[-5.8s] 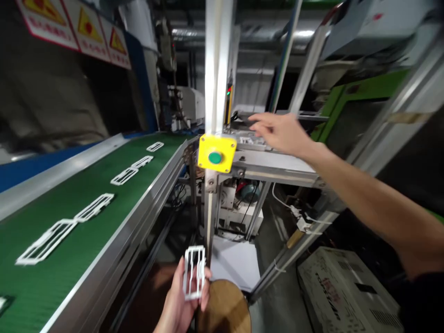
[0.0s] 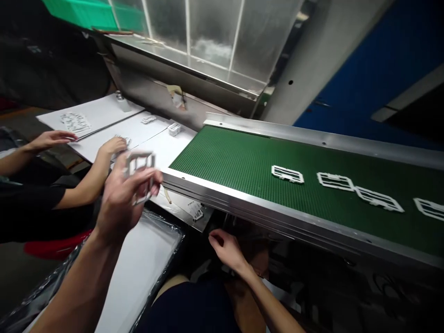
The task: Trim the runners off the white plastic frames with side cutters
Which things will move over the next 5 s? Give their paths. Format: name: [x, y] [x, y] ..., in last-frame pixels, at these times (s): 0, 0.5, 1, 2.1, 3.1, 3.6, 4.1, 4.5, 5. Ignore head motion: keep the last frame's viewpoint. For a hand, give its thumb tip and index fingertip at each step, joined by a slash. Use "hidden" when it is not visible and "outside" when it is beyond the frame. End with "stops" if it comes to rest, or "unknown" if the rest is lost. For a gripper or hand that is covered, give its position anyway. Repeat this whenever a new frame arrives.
white plastic frame: [139, 177] [133, 250] [149, 240] [198, 256] [200, 271] [202, 278] [199, 285] [201, 306] [207, 308]
side cutters with tan handles: hidden [162, 189] [175, 209] [224, 230] [223, 239] [226, 248] [223, 255] [224, 284] [228, 292]
left hand: [154, 172]/[152, 158] [123, 234]/[140, 226] [136, 227]/[154, 220] [182, 259]/[182, 264] [184, 272]/[183, 282] [181, 272]/[180, 283] [182, 277]/[184, 282] [196, 287]/[201, 295] [206, 284]/[211, 296]
right hand: [212, 237]/[209, 237] [159, 199]/[167, 185] [175, 216]/[175, 219] [211, 239]/[213, 242] [210, 257]/[216, 252] [214, 265]/[219, 261] [209, 274]/[214, 271] [225, 299]/[216, 277] [236, 304]/[235, 289]

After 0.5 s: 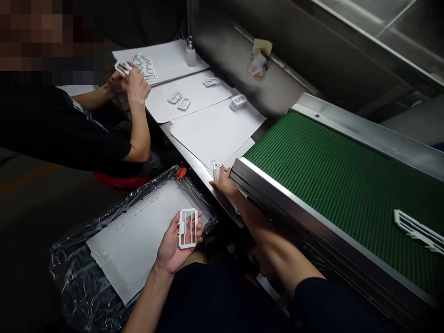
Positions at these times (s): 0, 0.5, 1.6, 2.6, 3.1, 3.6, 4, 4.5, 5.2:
white plastic frame: [187, 228] [202, 224] [252, 268] [252, 285] [253, 294] [250, 301] outside outside outside
side cutters with tan handles: [216, 171] [230, 202] [301, 264] [296, 274] [294, 282] [286, 286] [290, 327] outside outside
left hand: [186, 214]/[202, 212] [198, 212]/[216, 211] [246, 275]/[242, 276] [246, 289]/[240, 296] [243, 288]/[238, 297] [249, 299]/[248, 304] [275, 332]/outside outside outside
right hand: [211, 180]/[221, 168] [230, 209]/[226, 211] [283, 268]/[280, 268] [280, 289]/[283, 282] [278, 297]/[280, 291] [270, 302]/[270, 297] outside/[280, 313] outside outside

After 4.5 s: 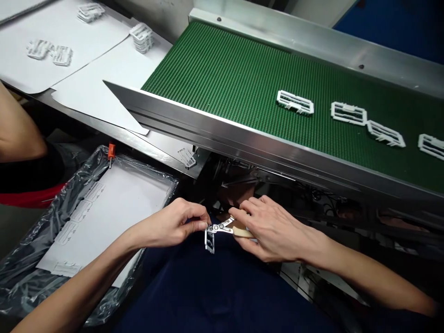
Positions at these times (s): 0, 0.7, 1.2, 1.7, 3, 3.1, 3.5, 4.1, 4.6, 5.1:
white plastic frame: [210, 240] [214, 241] [217, 230] [211, 224] [207, 214] [206, 211] [203, 207] [193, 215] [194, 212] [187, 232]
white plastic frame: [295, 103] [295, 103] [295, 103] [295, 103] [295, 103] [295, 103] [295, 103] [289, 90] [248, 186] [214, 200]
side cutters with tan handles: [230, 228] [231, 229] [249, 209] [242, 212] [247, 196] [246, 198] [286, 191] [295, 83] [278, 181] [261, 192]
left hand: [209, 224]/[214, 232] [213, 225]/[210, 234] [225, 214]/[231, 209] [213, 194]/[233, 210] [209, 189]/[229, 198] [206, 187]/[226, 194] [204, 182]/[219, 183] [213, 195]/[210, 207] [224, 176]/[230, 174] [208, 204]/[207, 201]
right hand: [239, 236]/[237, 224] [242, 237]/[245, 225] [252, 217]/[252, 210] [245, 219]/[246, 205] [238, 207]/[242, 206] [239, 207]/[242, 206] [273, 199]/[277, 202] [289, 102]/[299, 88] [269, 203]/[271, 175] [235, 200]/[241, 197]

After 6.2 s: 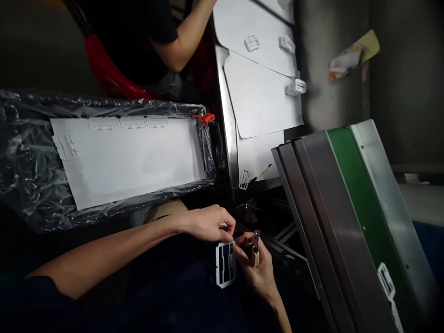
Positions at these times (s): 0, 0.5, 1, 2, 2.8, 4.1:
white plastic frame: [223, 226] [207, 218] [241, 237] [257, 281] [263, 274] [268, 279]
white plastic frame: [225, 264] [213, 251] [241, 277] [268, 308] [271, 307] [274, 311]
side cutters with tan handles: [255, 249] [238, 232] [260, 269] [289, 300] [299, 305] [293, 300]
left hand: [233, 241]/[228, 243] [224, 225]/[222, 232] [257, 253]/[247, 258] [287, 288]/[275, 288] [286, 290]/[276, 287] [290, 293]/[278, 291]
right hand: [236, 247]/[239, 247] [223, 237]/[226, 230] [272, 286]/[266, 271] [302, 324]/[305, 314] [316, 325]/[315, 326] [305, 322]/[302, 311]

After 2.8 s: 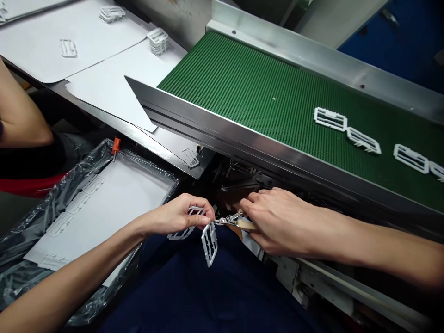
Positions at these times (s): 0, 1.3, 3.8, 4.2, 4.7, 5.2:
white plastic frame: [182, 229] [189, 229] [267, 194] [234, 206] [234, 203] [245, 198]
white plastic frame: [210, 243] [215, 243] [269, 196] [241, 202] [240, 201] [249, 193]
side cutters with tan handles: [234, 221] [234, 221] [287, 206] [276, 213] [274, 210] [300, 205]
left hand: [214, 222]/[212, 225] [223, 220]/[215, 226] [293, 201]/[285, 221] [256, 182]/[264, 197] [255, 181]/[261, 197] [258, 175]/[269, 183]
right hand: [251, 225]/[256, 224] [249, 227]/[248, 221] [280, 215]/[287, 210] [276, 220]/[280, 212] [274, 213]/[278, 212] [287, 204]/[285, 211]

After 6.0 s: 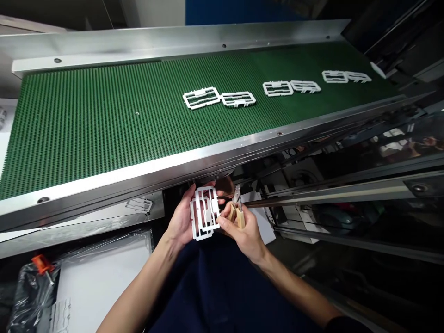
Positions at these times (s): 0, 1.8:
side cutters with tan handles: [237, 208] outside
right hand: [221, 218]/[227, 217] outside

